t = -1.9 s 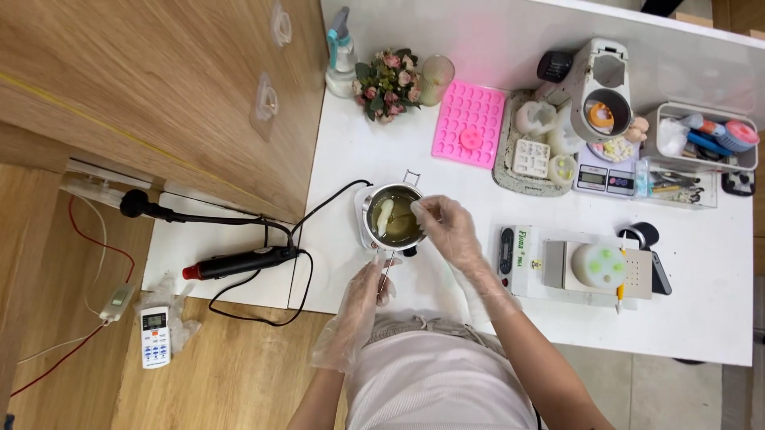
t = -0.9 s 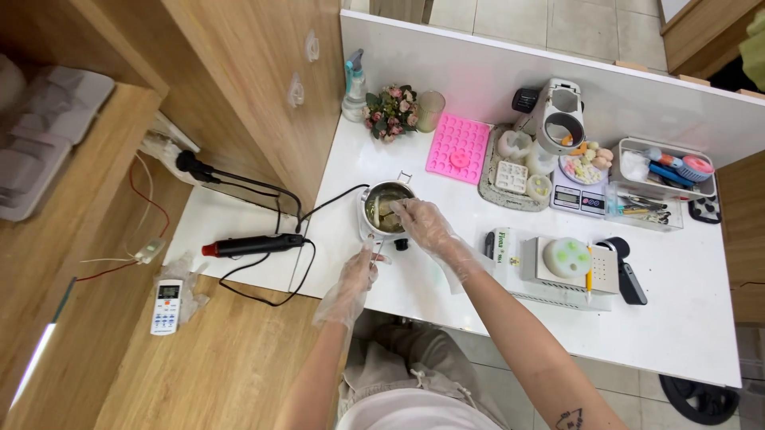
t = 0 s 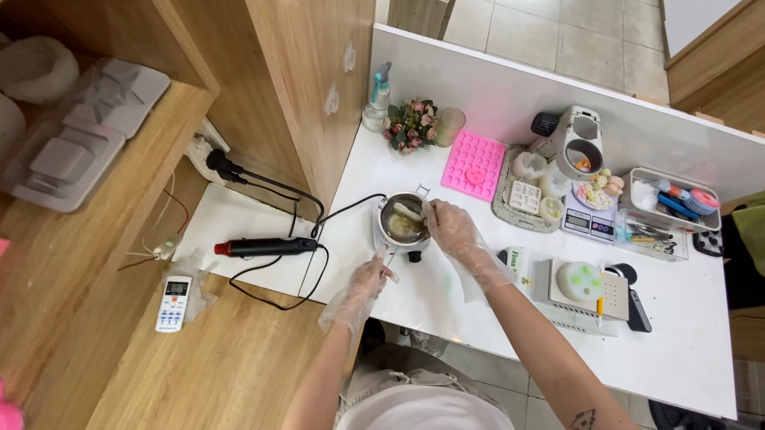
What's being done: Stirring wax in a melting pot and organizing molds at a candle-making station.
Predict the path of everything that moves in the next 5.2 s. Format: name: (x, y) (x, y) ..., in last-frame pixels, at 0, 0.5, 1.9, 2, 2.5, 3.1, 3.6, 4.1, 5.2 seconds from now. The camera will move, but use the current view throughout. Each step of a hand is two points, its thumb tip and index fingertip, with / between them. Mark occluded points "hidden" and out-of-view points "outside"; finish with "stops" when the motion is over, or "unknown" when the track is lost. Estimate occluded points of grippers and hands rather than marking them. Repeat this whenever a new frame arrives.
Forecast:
thin gold stirring spoon: (415, 216) (408, 222) (402, 228) (400, 221) (401, 222) (399, 221) (405, 219) (406, 223) (411, 223)
right hand: (424, 206)/(428, 216) (411, 208)/(415, 212) (409, 212)/(411, 222) (403, 212)/(405, 218) (406, 208)/(406, 221) (402, 211)/(403, 217) (405, 211)/(408, 216) (408, 209)/(413, 216) (415, 209)/(421, 217)

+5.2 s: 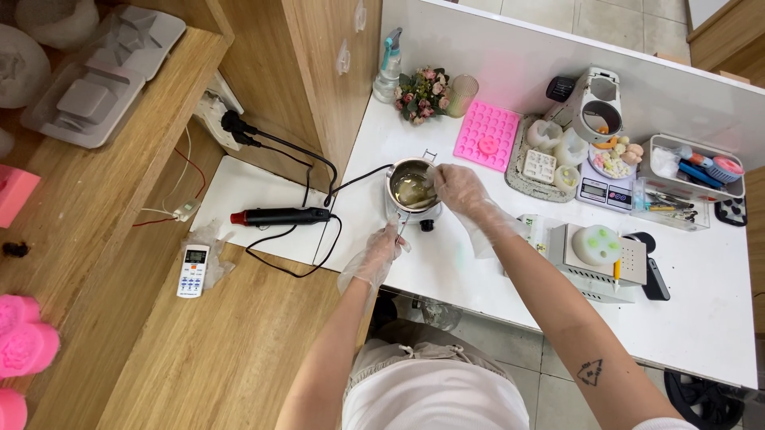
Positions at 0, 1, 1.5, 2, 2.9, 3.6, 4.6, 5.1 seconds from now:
left hand: (395, 217)/(401, 243) (394, 213)/(407, 237) (401, 223)/(385, 214) (392, 221)/(379, 206) (374, 233)/(393, 210) (399, 222)/(384, 204) (382, 231)/(391, 211) (397, 224)/(384, 204)

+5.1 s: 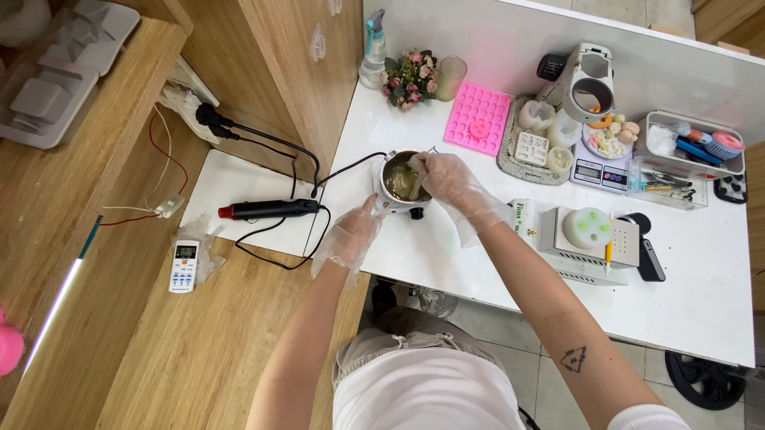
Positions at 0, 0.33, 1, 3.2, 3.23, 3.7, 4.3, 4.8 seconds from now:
thin gold stirring spoon: (414, 177) (409, 181) (441, 157) (461, 160) stops
left hand: (383, 213)/(370, 192) (382, 214)/(371, 193) (370, 190)/(356, 166) unknown
right hand: (410, 161)/(413, 165) (406, 175)/(408, 186) (446, 149)/(454, 144) (557, 170)/(544, 166) (556, 171)/(544, 167) (559, 166)/(540, 164) (555, 163)/(536, 159) (551, 155)/(533, 156)

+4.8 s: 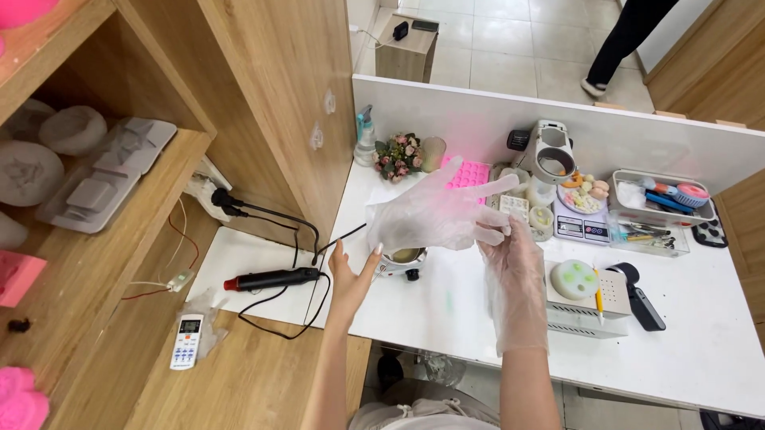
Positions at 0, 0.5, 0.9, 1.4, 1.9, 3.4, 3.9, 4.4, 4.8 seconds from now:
left hand: (376, 250)/(340, 240) (367, 248)/(368, 246) (361, 237)/(378, 218) (359, 236)/(353, 215) (382, 273)/(385, 256) (342, 212)/(362, 181) (321, 209)/(355, 175) (290, 217)/(323, 198) (368, 288)/(345, 263)
right hand: (515, 216)/(500, 218) (515, 222)/(497, 223) (515, 220)/(501, 230) (438, 232)/(427, 245) (451, 224)/(447, 231) (406, 241)/(401, 252) (388, 280)/(393, 290) (395, 293)/(397, 301) (421, 221)/(435, 223)

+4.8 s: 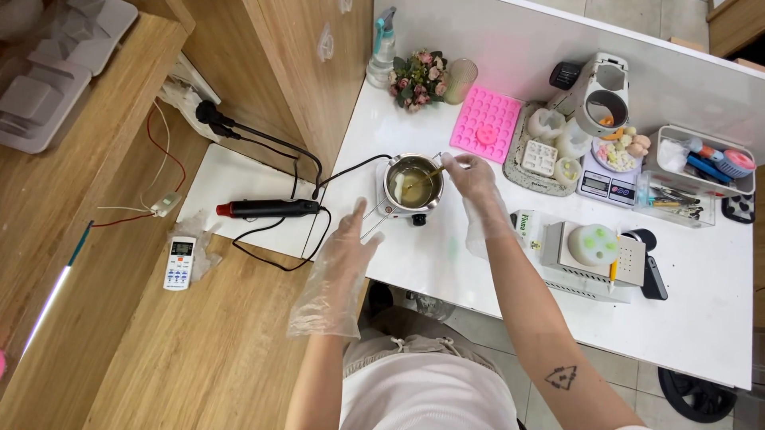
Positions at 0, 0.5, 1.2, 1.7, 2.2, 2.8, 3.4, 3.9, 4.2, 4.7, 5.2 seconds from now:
thin gold stirring spoon: (429, 174) (417, 179) (425, 175) (432, 179) (416, 176) (418, 163) (427, 168) (435, 165) (431, 165) (429, 171) (423, 175)
left hand: (379, 230)/(354, 198) (376, 232)/(371, 206) (377, 230)/(373, 207) (373, 224)/(366, 203) (373, 216)/(363, 209) (377, 223)/(375, 196) stops
right hand: (444, 158)/(457, 161) (427, 173)/(431, 178) (432, 156)/(424, 168) (434, 159)/(434, 165) (413, 165)/(419, 175) (421, 151)/(428, 164) (422, 168)/(430, 185) (431, 153)/(437, 177) (427, 157)/(424, 168) (435, 157)/(433, 165) (428, 157)/(423, 167)

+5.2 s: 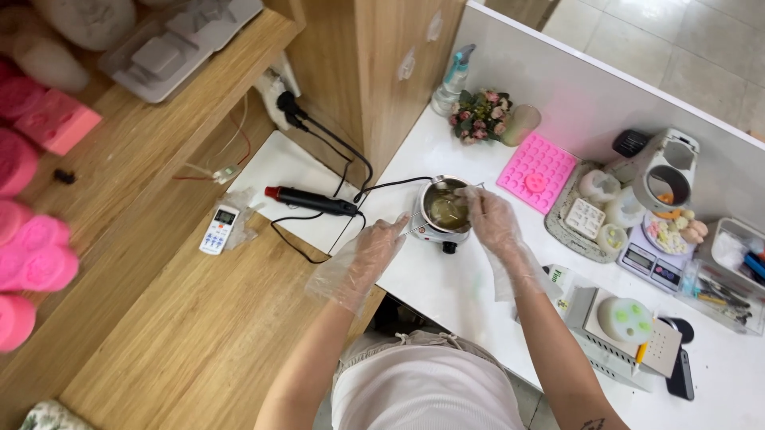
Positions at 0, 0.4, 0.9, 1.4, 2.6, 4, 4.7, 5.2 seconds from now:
right hand: (468, 189)/(460, 197) (458, 193)/(450, 208) (452, 200)/(447, 212) (458, 191)/(448, 205) (455, 201)/(451, 198) (459, 192)/(455, 204) (452, 184)/(453, 197) (454, 184)/(457, 201)

